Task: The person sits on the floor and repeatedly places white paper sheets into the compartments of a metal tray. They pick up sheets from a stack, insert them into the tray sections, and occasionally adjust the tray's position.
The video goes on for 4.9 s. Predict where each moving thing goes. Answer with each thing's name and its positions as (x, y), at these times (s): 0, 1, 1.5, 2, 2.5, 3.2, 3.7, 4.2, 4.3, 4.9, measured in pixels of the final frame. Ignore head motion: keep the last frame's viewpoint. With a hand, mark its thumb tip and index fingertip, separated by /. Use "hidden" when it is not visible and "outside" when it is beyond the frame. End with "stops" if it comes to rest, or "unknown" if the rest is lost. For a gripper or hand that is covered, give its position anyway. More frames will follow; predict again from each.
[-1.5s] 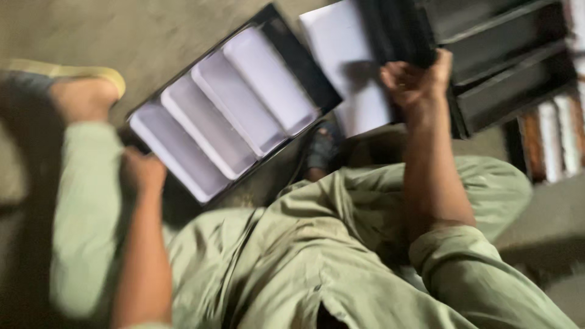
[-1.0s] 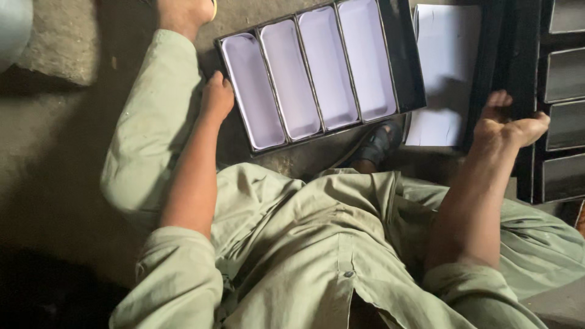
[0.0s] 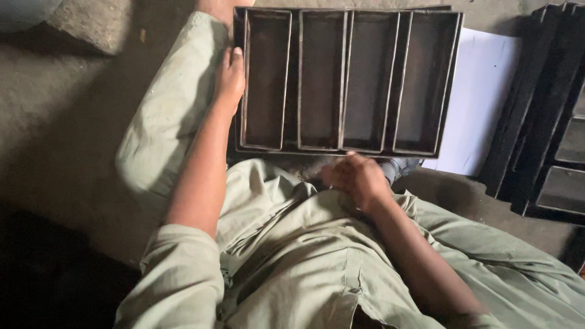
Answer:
black metal tray with four loaf tins: (346, 82) (325, 89) (344, 84) stops
white paper sheet: (477, 101) (477, 101) (467, 107) (431, 111) (417, 119) (416, 124) (414, 103) (418, 97) (416, 95) (410, 95)
left hand: (239, 47)/(237, 43) (231, 46)/(230, 50) (393, 117)/(404, 92) (434, 84)/(425, 72) (430, 54)/(432, 55) (437, 46)/(437, 49) (404, 35)/(395, 29) (400, 139)/(391, 139) (400, 138)/(391, 139) (401, 160)/(381, 151)
right hand: (342, 158)/(337, 166) (466, 123)/(481, 114) (442, 140)/(454, 139) (394, 157)/(402, 151) (459, 101)/(452, 97) (449, 124)/(483, 92) (450, 164)/(457, 123) (432, 169)/(424, 149) (430, 173)/(421, 152) (395, 180)/(409, 151)

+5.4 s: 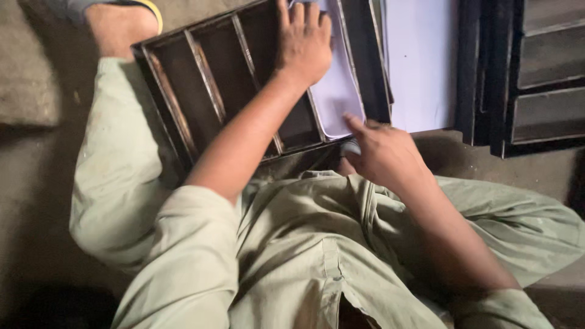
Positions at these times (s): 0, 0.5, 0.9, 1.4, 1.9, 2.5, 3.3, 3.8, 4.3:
white paper sheet: (333, 73) (335, 75) (332, 70) (318, 66) stops
white paper sheet: (420, 62) (420, 62) (420, 62) (421, 56) (397, 78) (303, 113) (298, 121) (295, 98) (287, 92)
left hand: (333, 36)/(325, 16) (323, 40)/(318, 26) (326, 43)/(321, 31) (345, 148)/(327, 143) (352, 116)/(347, 91) (293, 50)/(294, 46) (309, 48)/(308, 37) (263, 1)/(264, 3) (256, 18)/outside
right hand: (345, 151)/(350, 115) (338, 163)/(333, 135) (347, 143)/(343, 122) (398, 100)/(405, 98) (398, 98)/(393, 93) (345, 61)/(340, 66) (338, 69)/(332, 51) (328, 110)/(335, 64) (349, 138)/(323, 103)

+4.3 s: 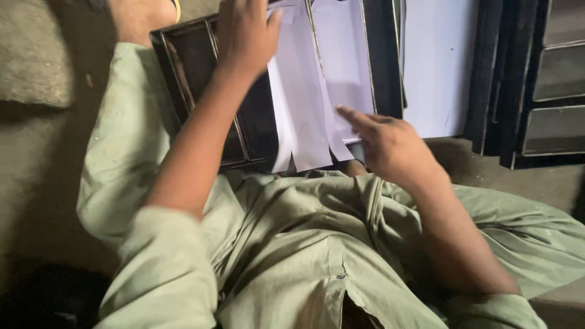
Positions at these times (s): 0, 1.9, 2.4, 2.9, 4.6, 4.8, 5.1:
white paper sheet: (302, 90) (302, 92) (297, 70) stops
white paper sheet: (439, 66) (439, 66) (437, 57) (376, 70) (225, 98) (232, 99) (218, 103)
left hand: (276, 13)/outside (293, 51)/(289, 41) (304, 145)/(292, 135) (305, 89)/(300, 55) unknown
right hand: (362, 139)/(339, 103) (498, 167)/(476, 140) (422, 100)/(427, 99) (340, 117)/(337, 113) (282, 168)/(288, 114) (296, 154)/(283, 122) (276, 154)/(262, 150)

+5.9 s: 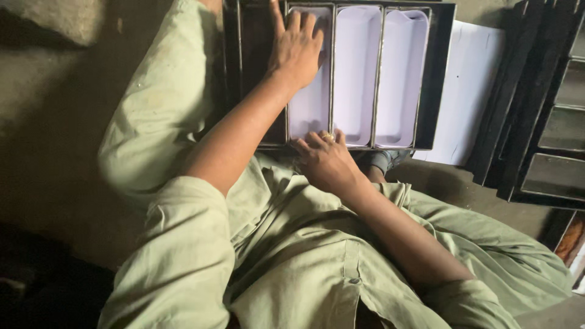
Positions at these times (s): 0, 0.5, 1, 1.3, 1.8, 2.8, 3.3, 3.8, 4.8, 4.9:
black metal tray with four loaf tins: (336, 77) (336, 77) (322, 80) (342, 78) (356, 77) stops
white paper sheet: (311, 82) (327, 79) stops
white paper sheet: (466, 93) (466, 93) (475, 93) (472, 98) (487, 96) (342, 102) (344, 100) (292, 95) (273, 90) (274, 87)
left hand: (312, 48)/(313, 37) (293, 48)/(293, 34) (224, 67)/(222, 82) (248, 60)/(232, 50) (334, 83)/(334, 55) (335, 45)/(338, 36) (298, 33)/(308, 20) unknown
right hand: (298, 166)/(295, 139) (452, 113)/(465, 108) (455, 125)/(458, 132) (459, 126)/(469, 134) (482, 113)/(483, 126) (377, 62)/(367, 52) (350, 103)/(361, 62) (325, 174)/(321, 142) (280, 178)/(273, 145) (280, 178)/(272, 146)

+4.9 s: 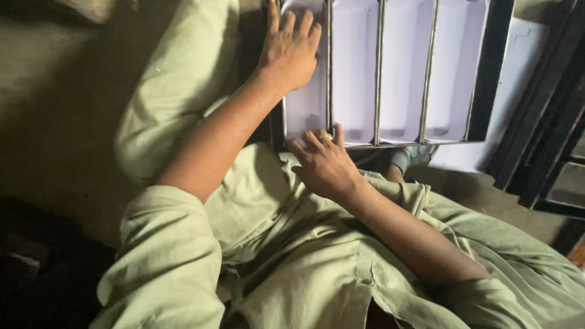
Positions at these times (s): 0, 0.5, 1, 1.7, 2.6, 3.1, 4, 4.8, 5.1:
black metal tray with four loaf tins: (384, 69) (384, 69) (374, 77) (370, 75) hidden hidden hidden hidden hidden
black metal tray with four loaf tins: (563, 146) (563, 146) (563, 146) outside (372, 64) (375, 70) (375, 64) (370, 63) (370, 63)
white paper sheet: (306, 82) (319, 94) (376, 98) (376, 98) hidden hidden hidden hidden hidden
dark metal loaf tin: hidden hidden outside outside (447, 66) (445, 70) (488, 57) hidden hidden
left hand: (311, 53)/(312, 26) (309, 52)/(306, 32) (305, 55)/(306, 20) (258, 49)/(254, 47) (246, 76)/(244, 69) (262, 63)/(246, 42) (264, 60)/(247, 37) (339, 183)/(335, 155) (326, 185)/(323, 166)
right hand: (296, 172)/(290, 139) (320, 170)/(316, 140) (562, 203)/(573, 206) (559, 184)/(547, 178) (497, 126)/(508, 117) (419, 159)/(435, 137) (473, 128)/(487, 135) (303, 193)/(297, 187) (301, 178)/(298, 173)

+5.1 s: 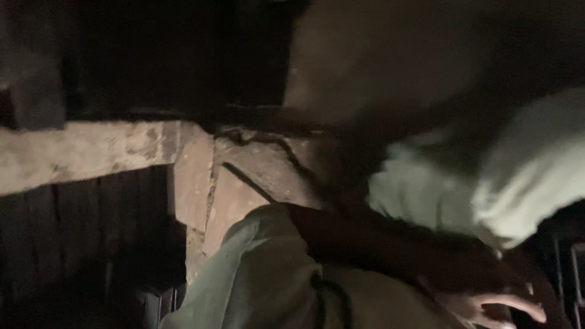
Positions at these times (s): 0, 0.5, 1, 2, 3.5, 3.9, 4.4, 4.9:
left hand: (493, 324)/(519, 319) (489, 295)/(495, 292) outside outside outside outside (551, 165)/(575, 150) outside
right hand: (450, 260)/(453, 253) (440, 239)/(442, 234) (435, 243)/(437, 237) (416, 245)/(427, 226) outside outside outside outside

